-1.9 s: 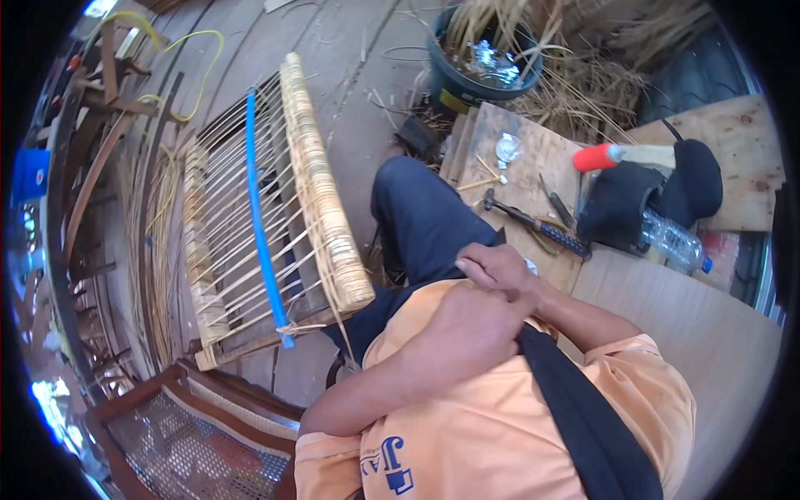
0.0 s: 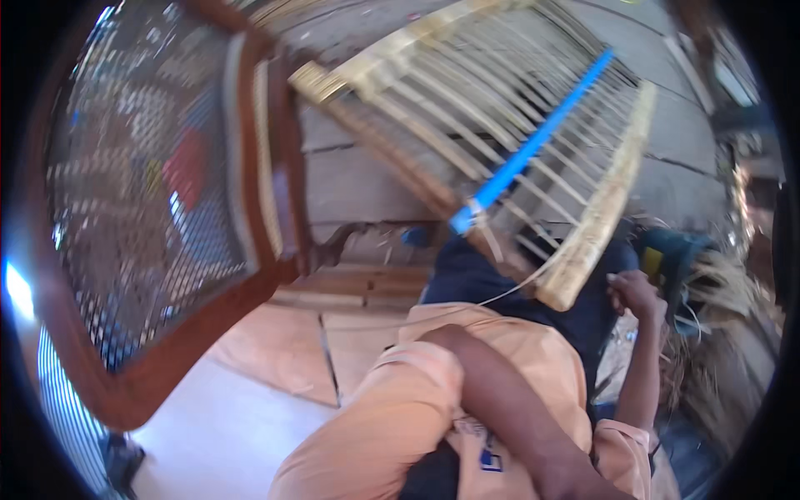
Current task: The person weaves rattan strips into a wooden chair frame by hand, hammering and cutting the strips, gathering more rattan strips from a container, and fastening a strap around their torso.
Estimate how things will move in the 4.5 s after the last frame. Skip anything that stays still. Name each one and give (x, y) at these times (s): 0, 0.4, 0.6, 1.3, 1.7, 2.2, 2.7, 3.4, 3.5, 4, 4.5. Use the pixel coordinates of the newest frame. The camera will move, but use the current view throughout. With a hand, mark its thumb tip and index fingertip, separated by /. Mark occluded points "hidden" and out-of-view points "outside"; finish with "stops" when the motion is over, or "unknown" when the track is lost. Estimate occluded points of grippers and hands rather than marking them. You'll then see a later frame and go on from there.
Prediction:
thin pale rattan strip: hidden hidden hidden hidden hidden hidden hidden hidden (562, 237) (613, 237) (674, 264)
left hand: outside outside/(589, 487) (576, 499)/(588, 461) (583, 493)/(591, 469) (595, 383)/(610, 369) (595, 307)/(596, 305) (597, 293)/(598, 288) (566, 250)/(559, 226) (571, 248)/(559, 226) (564, 243)/(571, 230) (630, 286)/(639, 267)
right hand: (608, 275)/(611, 291) (606, 278)/(607, 295) (620, 315)/(615, 325) (570, 387)/(563, 396) (605, 342)/(601, 344) (547, 405)/(542, 409) (552, 395)/(548, 401) (579, 242)/(577, 246) (573, 238)/(574, 243) (623, 219)/(620, 224) (641, 268)/(632, 267)

